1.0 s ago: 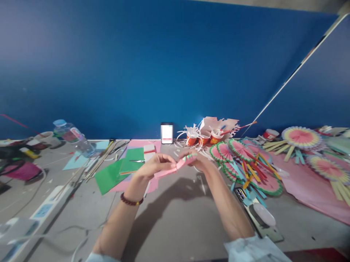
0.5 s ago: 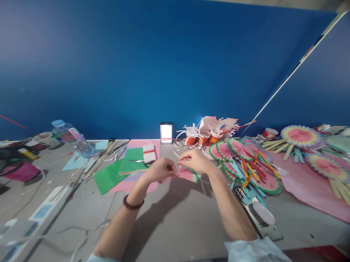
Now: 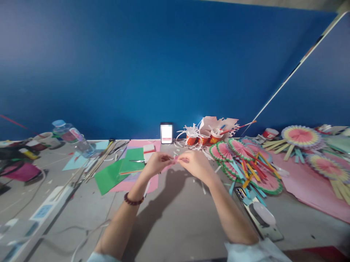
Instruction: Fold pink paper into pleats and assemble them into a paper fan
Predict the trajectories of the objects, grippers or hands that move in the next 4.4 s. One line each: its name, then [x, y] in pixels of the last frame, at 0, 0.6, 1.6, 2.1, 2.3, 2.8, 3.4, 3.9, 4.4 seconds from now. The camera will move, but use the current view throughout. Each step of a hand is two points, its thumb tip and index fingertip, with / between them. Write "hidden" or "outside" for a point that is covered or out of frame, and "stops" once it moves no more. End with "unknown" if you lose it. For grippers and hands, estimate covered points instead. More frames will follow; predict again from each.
pink pleated paper with green edge: [174, 162] [169, 151] [178, 169] [181, 176] [181, 173] [173, 157] [168, 151] [171, 154] [181, 183]
left hand: [175, 161]/[174, 162] [170, 150]/[168, 152] [178, 168]/[176, 169] [178, 177]/[178, 177] [180, 175]/[178, 173] [173, 158]/[172, 159] [169, 151]/[167, 152] [169, 154]/[168, 155] [176, 181]/[178, 182]
right hand: [180, 160]/[178, 163] [178, 156]/[175, 158] [178, 160]/[181, 164] [181, 164]/[180, 165] [180, 164]/[179, 166] [181, 156]/[177, 158] [179, 155]/[176, 157] [176, 156]/[177, 157] [180, 169]/[180, 168]

